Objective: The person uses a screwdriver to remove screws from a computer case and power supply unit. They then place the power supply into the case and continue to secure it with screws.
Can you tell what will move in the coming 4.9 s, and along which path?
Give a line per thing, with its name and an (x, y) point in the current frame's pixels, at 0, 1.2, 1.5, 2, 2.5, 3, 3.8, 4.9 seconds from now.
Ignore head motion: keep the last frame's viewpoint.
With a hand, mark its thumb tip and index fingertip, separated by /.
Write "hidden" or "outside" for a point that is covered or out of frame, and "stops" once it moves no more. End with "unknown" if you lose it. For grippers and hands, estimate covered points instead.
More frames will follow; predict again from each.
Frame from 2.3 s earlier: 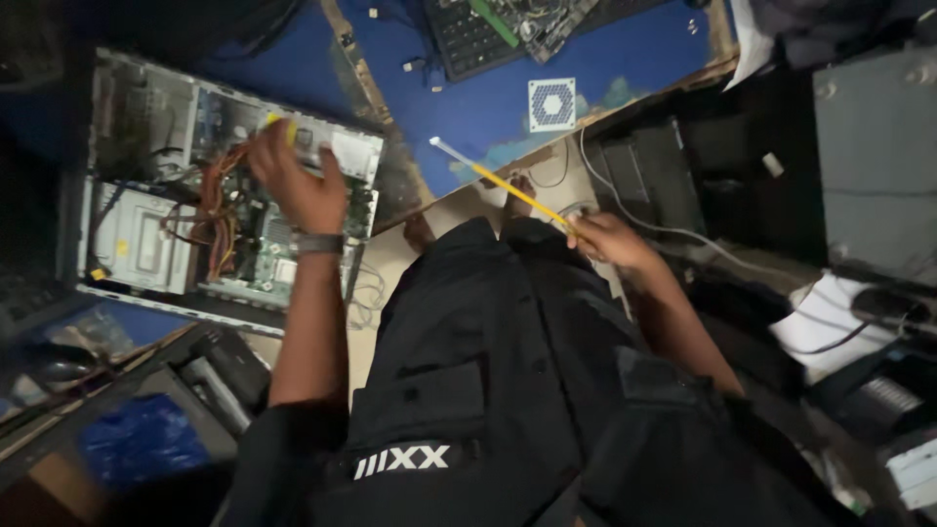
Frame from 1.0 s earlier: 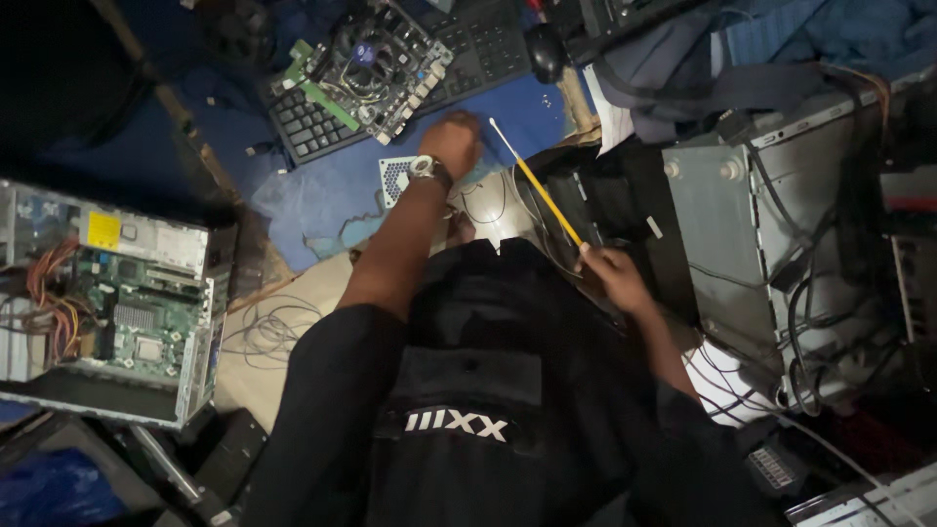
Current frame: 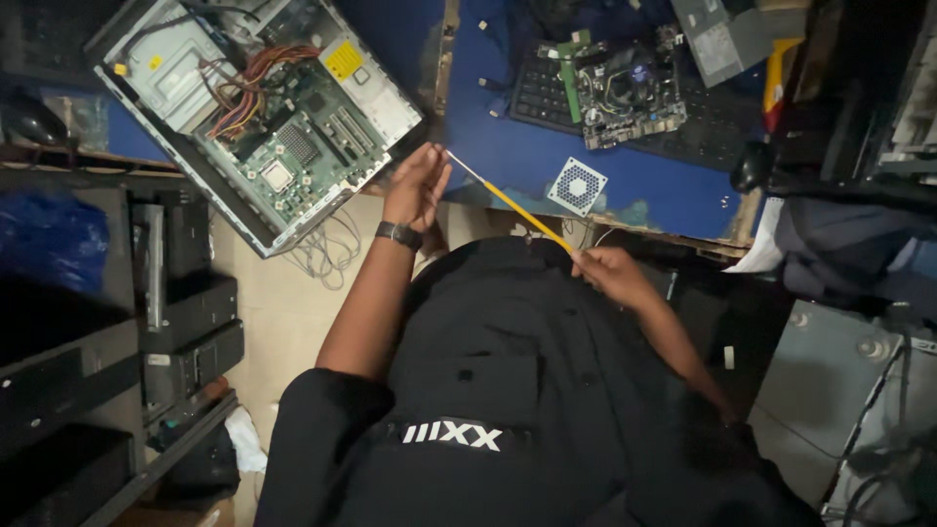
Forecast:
long yellow screwdriver: (515, 208) (500, 215) (486, 217) (470, 212) (465, 211) (462, 209) (461, 201) (470, 207)
small metal screw: (444, 149) (431, 157) (425, 168) (417, 162) (415, 155) (413, 151) (412, 140) hidden
left hand: (428, 156)/(430, 145) (423, 163)/(428, 152) (420, 170)/(427, 165) (413, 162)/(410, 153) (414, 161)/(410, 148) (413, 161)/(409, 151) (414, 158)/(411, 142) (431, 159)/(428, 160)
right hand: (578, 253)/(578, 277) (553, 257)/(559, 280) (531, 252)/(540, 276) (500, 247)/(513, 268) (492, 248)/(506, 268) (489, 248)/(494, 266) (489, 241)/(495, 263) (507, 241)/(510, 257)

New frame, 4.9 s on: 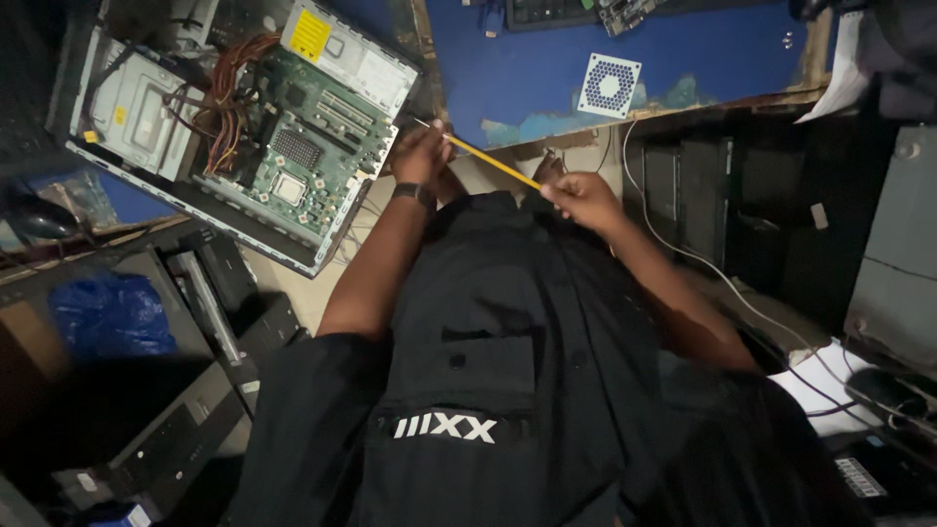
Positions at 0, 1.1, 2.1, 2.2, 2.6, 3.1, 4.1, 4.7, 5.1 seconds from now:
long yellow screwdriver: (493, 162) (497, 166) (503, 173) (500, 171) (497, 176) (499, 171) (500, 166) (504, 164) (513, 162)
open desktop computer case: (240, 126) (240, 126) (240, 126) (240, 126) (240, 126) (240, 126) (240, 126) (253, 118) (264, 116)
left hand: (436, 124)/(433, 125) (443, 125)/(441, 127) (449, 131)/(442, 131) (449, 129)/(440, 133) (450, 133)/(444, 125) (453, 132)/(446, 130) (454, 132)/(451, 134) (382, 61)/(308, 8) (375, 59)/(311, 13)

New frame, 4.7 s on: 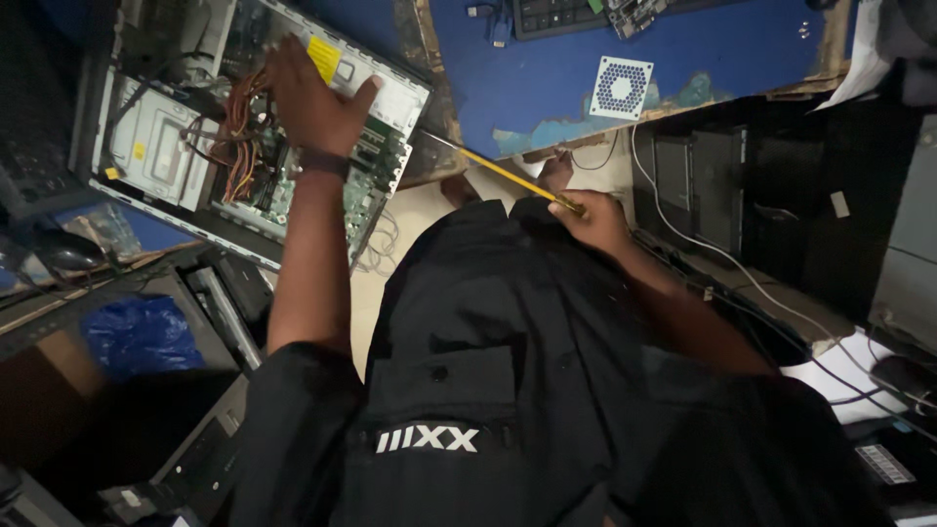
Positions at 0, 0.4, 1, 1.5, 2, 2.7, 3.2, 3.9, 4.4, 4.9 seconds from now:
long yellow screwdriver: (504, 173) (512, 170) (620, 170) (820, 157) (869, 145) (660, 122) (614, 134) (564, 137) (550, 136) (548, 132)
open desktop computer case: (256, 141) (267, 137) (283, 143) stops
small metal screw: hidden hidden hidden hidden hidden (558, 74) (516, 97) (480, 103) (475, 102) (474, 97)
left hand: (375, 81)/(300, 36) (369, 79)/(304, 39) (507, 62)/(496, 37) (764, 64)/(791, 40) (753, 64)/(762, 51) (546, 86)/(547, 77) (508, 103)/(510, 93) (475, 108)/(475, 101) (472, 105)/(465, 97) (472, 102)/(466, 93)
right hand: (552, 207)/(558, 201) (560, 202)/(565, 202) (662, 205)/(661, 205) (835, 229)/(828, 233) (872, 221)/(858, 227) (738, 171)/(727, 170) (689, 170)/(684, 175) (623, 165)/(624, 176) (601, 165)/(604, 174) (600, 166)/(598, 170)

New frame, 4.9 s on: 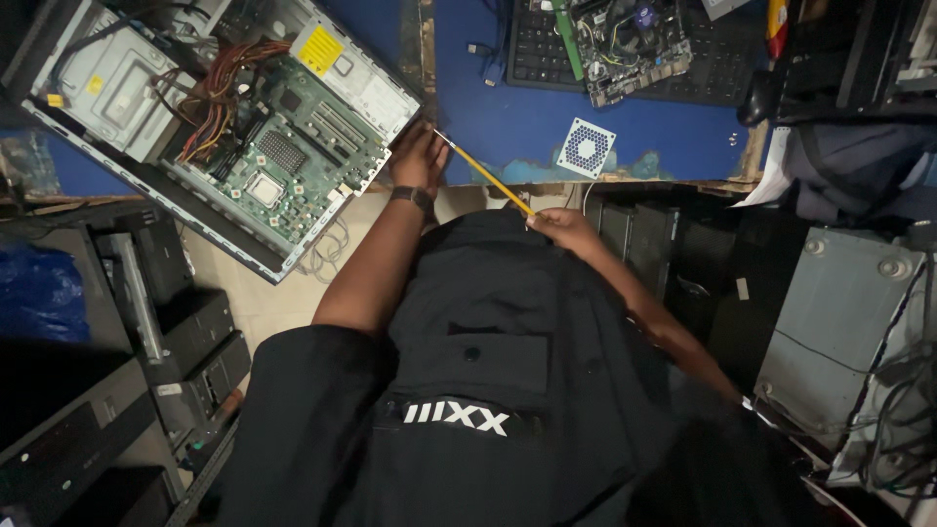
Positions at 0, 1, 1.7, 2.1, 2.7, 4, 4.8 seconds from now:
left hand: (429, 132)/(425, 123) (429, 131)/(421, 123) (441, 125)/(440, 131) (444, 131)/(442, 130) (448, 131)/(442, 130) (455, 132)/(449, 133) (452, 137)/(449, 137)
right hand: (532, 221)/(530, 225) (541, 214)/(543, 223) (542, 208)/(537, 226) (537, 215)/(543, 223) (541, 220)/(542, 226) (546, 208)/(546, 224) (546, 205)/(544, 235)

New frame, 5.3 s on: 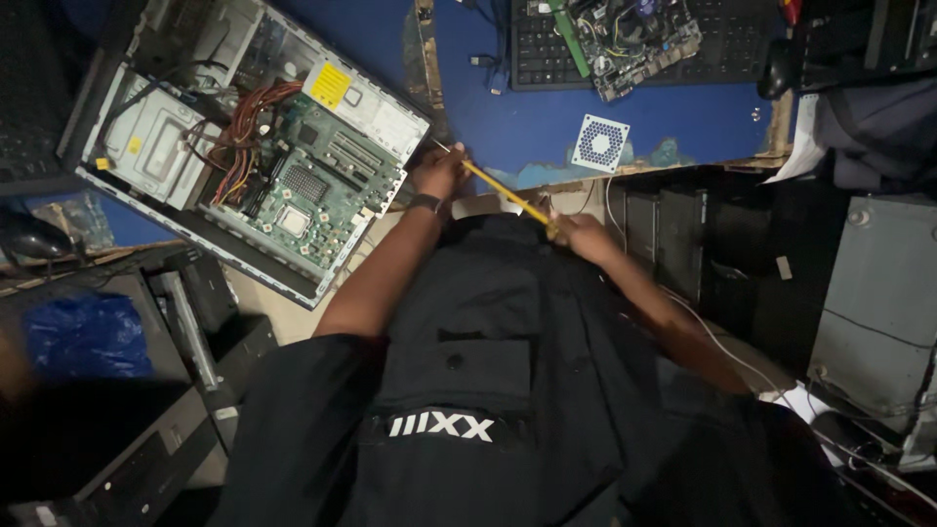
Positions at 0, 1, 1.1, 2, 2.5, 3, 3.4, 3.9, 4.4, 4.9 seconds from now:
long yellow screwdriver: (502, 190) (513, 185) (511, 184) (508, 196) (506, 191) (504, 194) (502, 186) (542, 188) (548, 163) (532, 184)
open desktop computer case: (253, 151) (253, 151) (253, 151) (253, 151) (253, 151) (253, 151) (253, 151) (259, 136) (258, 146) (269, 130)
left hand: (460, 146)/(456, 148) (463, 148)/(456, 147) (465, 147)/(457, 148) (465, 149)/(453, 148) (458, 152)/(450, 147) (461, 154)/(451, 152) (467, 158)/(466, 159) (312, 269)/(308, 246) (298, 299)/(297, 280) (349, 277)/(338, 263)
right hand: (554, 210)/(556, 231) (562, 215)/(567, 221) (562, 215)/(567, 228) (554, 218)/(550, 242) (554, 230)/(559, 222) (555, 219)/(549, 244) (541, 229)/(550, 236) (576, 230)/(581, 234) (579, 220)/(580, 225) (559, 243)/(558, 248)

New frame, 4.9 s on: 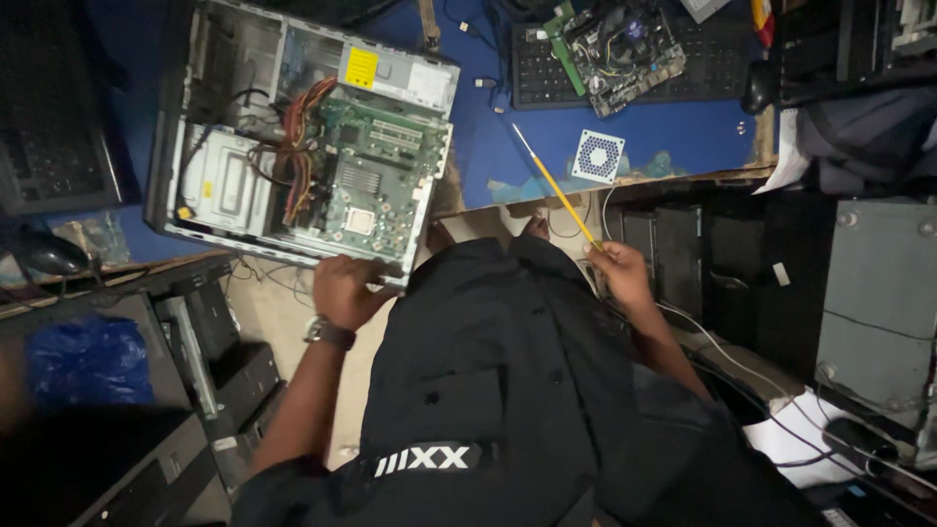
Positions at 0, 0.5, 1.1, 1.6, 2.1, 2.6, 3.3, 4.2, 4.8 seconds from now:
long yellow screwdriver: (561, 195) (557, 195) (553, 197) (581, 206) (585, 178) (576, 168) (618, 152) (596, 156) (558, 207)
open desktop computer case: (305, 146) (308, 139) (325, 119) (325, 107) (296, 111) (328, 128) (378, 156) stops
grey power supply with loose cables: (706, 7) (706, 7) (706, 7) (706, 7) (706, 7) (706, 7) (706, 7) outside outside
left hand: (398, 288)/(387, 274) (413, 271)/(396, 263) (457, 240)/(439, 231) (453, 221)/(437, 209) (401, 247)/(381, 233) (443, 263)/(428, 226) (669, 187)/(676, 168) (648, 170)/(653, 155) (590, 195)/(587, 179)
right hand: (589, 251)/(588, 255) (579, 253)/(579, 260) (568, 255)/(569, 266) (590, 270)/(588, 279) (597, 242)/(597, 254) (608, 233)/(607, 239) (680, 200)/(678, 192) (745, 2)/outside outside

